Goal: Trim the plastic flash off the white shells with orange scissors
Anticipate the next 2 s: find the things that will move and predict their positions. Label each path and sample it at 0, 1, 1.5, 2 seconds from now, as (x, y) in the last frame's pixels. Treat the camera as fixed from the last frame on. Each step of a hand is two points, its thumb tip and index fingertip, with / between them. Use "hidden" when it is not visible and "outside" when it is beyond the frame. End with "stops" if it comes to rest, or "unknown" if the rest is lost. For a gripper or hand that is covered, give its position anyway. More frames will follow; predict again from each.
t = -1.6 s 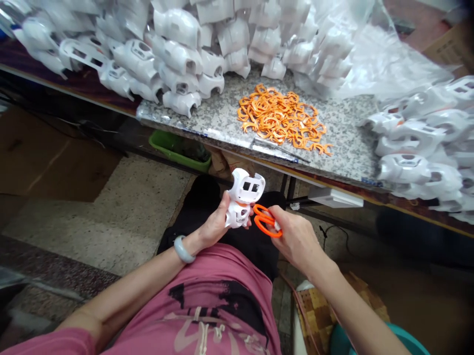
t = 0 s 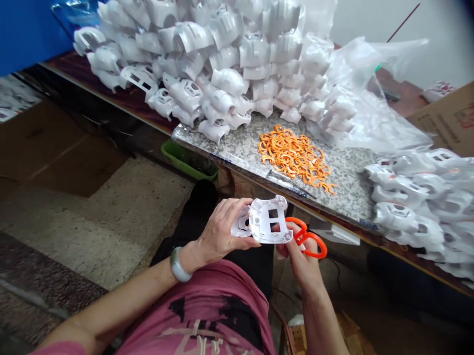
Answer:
orange-handled scissors: (305, 239) (359, 203) (308, 232) (288, 238)
white plastic shell: (263, 221) (316, 170) (284, 184) (277, 205)
left hand: (262, 249)/(253, 203) (325, 173)/(304, 157) (263, 173)/(293, 193) (258, 201)/(280, 206)
right hand: (283, 231)/(275, 229) (329, 192)/(321, 189) (309, 231)/(299, 226) (305, 247)/(297, 241)

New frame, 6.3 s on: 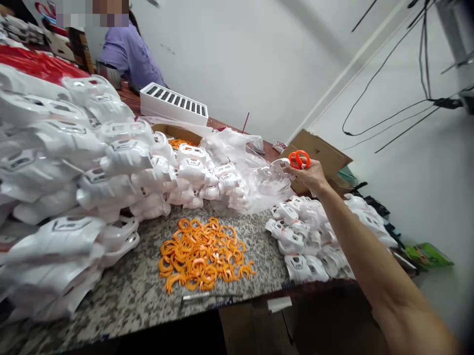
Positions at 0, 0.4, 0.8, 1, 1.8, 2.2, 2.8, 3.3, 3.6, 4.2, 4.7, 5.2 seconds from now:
orange-handled scissors: (299, 161) (303, 249) outside hidden outside outside outside outside (274, 307) (281, 320) outside outside
white plastic shell: (281, 168) (255, 260) outside outside outside outside outside outside outside outside outside outside
thin dark metal file: (220, 295) (220, 295) (220, 295) (220, 295) (220, 295) (220, 295) (220, 295) (220, 295) (220, 295) (247, 312) outside outside
right hand: (284, 167)/(289, 165) (279, 264)/(279, 250) outside outside outside outside outside outside (253, 313)/(253, 295) (263, 318)/(263, 312) outside outside

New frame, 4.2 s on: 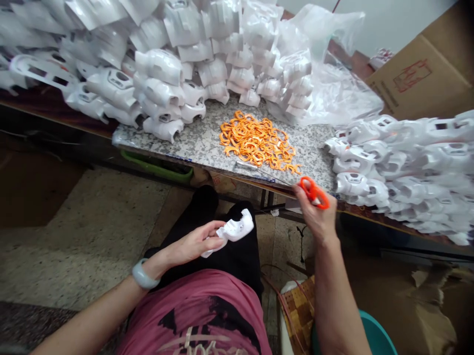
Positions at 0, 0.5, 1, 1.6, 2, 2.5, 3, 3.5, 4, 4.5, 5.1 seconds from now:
orange-handled scissors: (314, 193) (283, 233) (265, 232) (242, 236) (272, 234) (260, 235) (242, 245) (343, 200) (321, 180) (295, 176) (299, 146)
white plastic shell: (230, 232) (232, 229) (232, 230) (227, 231) (227, 229) (228, 227) (231, 227) (224, 226) (217, 231) (219, 236) (209, 231)
thin dark metal file: (281, 184) (252, 221) (241, 221) (242, 220) (242, 219) (236, 226) (265, 207) (295, 188) (281, 173) (266, 171) (263, 170)
left hand: (223, 239)/(228, 230) (223, 244)/(222, 223) (225, 243)/(223, 223) (229, 243)/(225, 222) (223, 239)/(220, 222) (223, 238)/(220, 221) (230, 240)/(224, 222) (218, 236)/(216, 223) (212, 229)/(223, 235) (208, 233)/(227, 243) (199, 227)/(223, 235)
right hand: (297, 188)/(296, 189) (269, 224)/(268, 223) (257, 224)/(255, 224) (239, 229)/(238, 226) (260, 222)/(258, 222) (251, 228)/(251, 228) (239, 236)/(240, 236) (309, 190)/(309, 199) (300, 172)/(301, 181) (285, 172)/(289, 188) (289, 148)/(290, 156)

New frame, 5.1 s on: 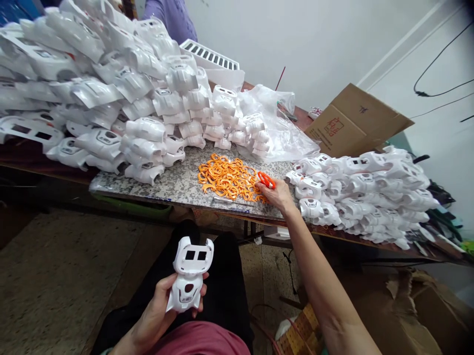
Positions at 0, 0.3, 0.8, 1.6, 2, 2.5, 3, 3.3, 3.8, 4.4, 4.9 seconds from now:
orange-handled scissors: (267, 181) (264, 182) (283, 184) (257, 230) (254, 254) (248, 270) (258, 267) (233, 290) (219, 291) (219, 297) (216, 303)
white plastic shell: (190, 273) (194, 269) (194, 271) (209, 237) (206, 235) (210, 242) (209, 242) (210, 245) (206, 245) stops
small orange curved clip: hidden hidden (264, 187) (233, 227) (229, 231) (233, 245) (235, 246) (213, 257) (202, 257) stops
left hand: (179, 271)/(206, 275) (183, 267)/(209, 272) (184, 269)/(208, 273) (205, 239)/(224, 228) (202, 234)/(222, 231) (205, 240)/(226, 244) (199, 242)/(225, 246) (191, 240)/(226, 241) (188, 242)/(221, 243) (185, 241)/(220, 249) (185, 241)/(220, 247)
right hand: (259, 184)/(261, 189) (258, 186)/(258, 188) (267, 185)/(270, 191) (238, 227)/(239, 234) (241, 243)/(238, 238) (241, 253)/(236, 248) (247, 252)/(241, 246) (226, 267)/(221, 256) (218, 271)/(210, 256) (213, 281)/(204, 260) (210, 285)/(204, 258)

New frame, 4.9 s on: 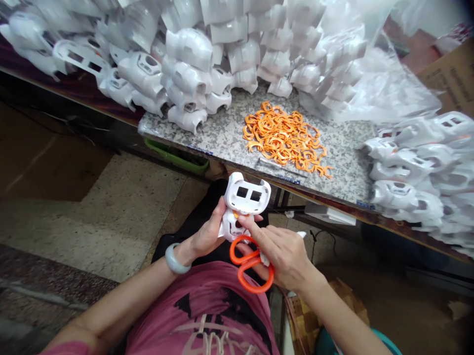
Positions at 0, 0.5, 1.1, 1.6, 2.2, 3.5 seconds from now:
orange-handled scissors: (252, 263) (253, 257) (256, 255) (254, 252) (260, 255) (347, 236)
white plastic shell: (244, 205) (242, 205) (242, 208) (240, 207) (243, 209) (255, 217)
small orange curved clip: (237, 215) (236, 212) (237, 213) (235, 211) (239, 215) (252, 225)
left hand: (224, 196)/(259, 211) (224, 196)/(256, 213) (226, 198)/(256, 209) (225, 198)/(253, 212) (228, 198)/(256, 214) (237, 206)/(266, 229)
right hand: (246, 245)/(242, 218) (246, 242)/(240, 218) (249, 244)/(238, 219) (251, 249)/(238, 218) (257, 248)/(247, 220) (358, 223)/(315, 241)

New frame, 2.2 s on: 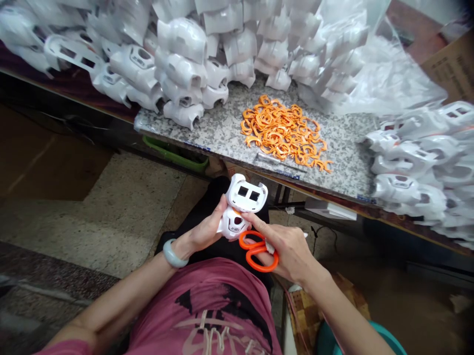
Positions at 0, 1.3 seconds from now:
orange-handled scissors: (259, 250) (345, 229)
white plastic shell: (241, 205) (254, 212)
small orange curved clip: (238, 211) (250, 220)
left hand: (226, 194)/(254, 210) (235, 202)/(265, 225)
right hand: (256, 243)/(246, 216) (357, 215)/(313, 235)

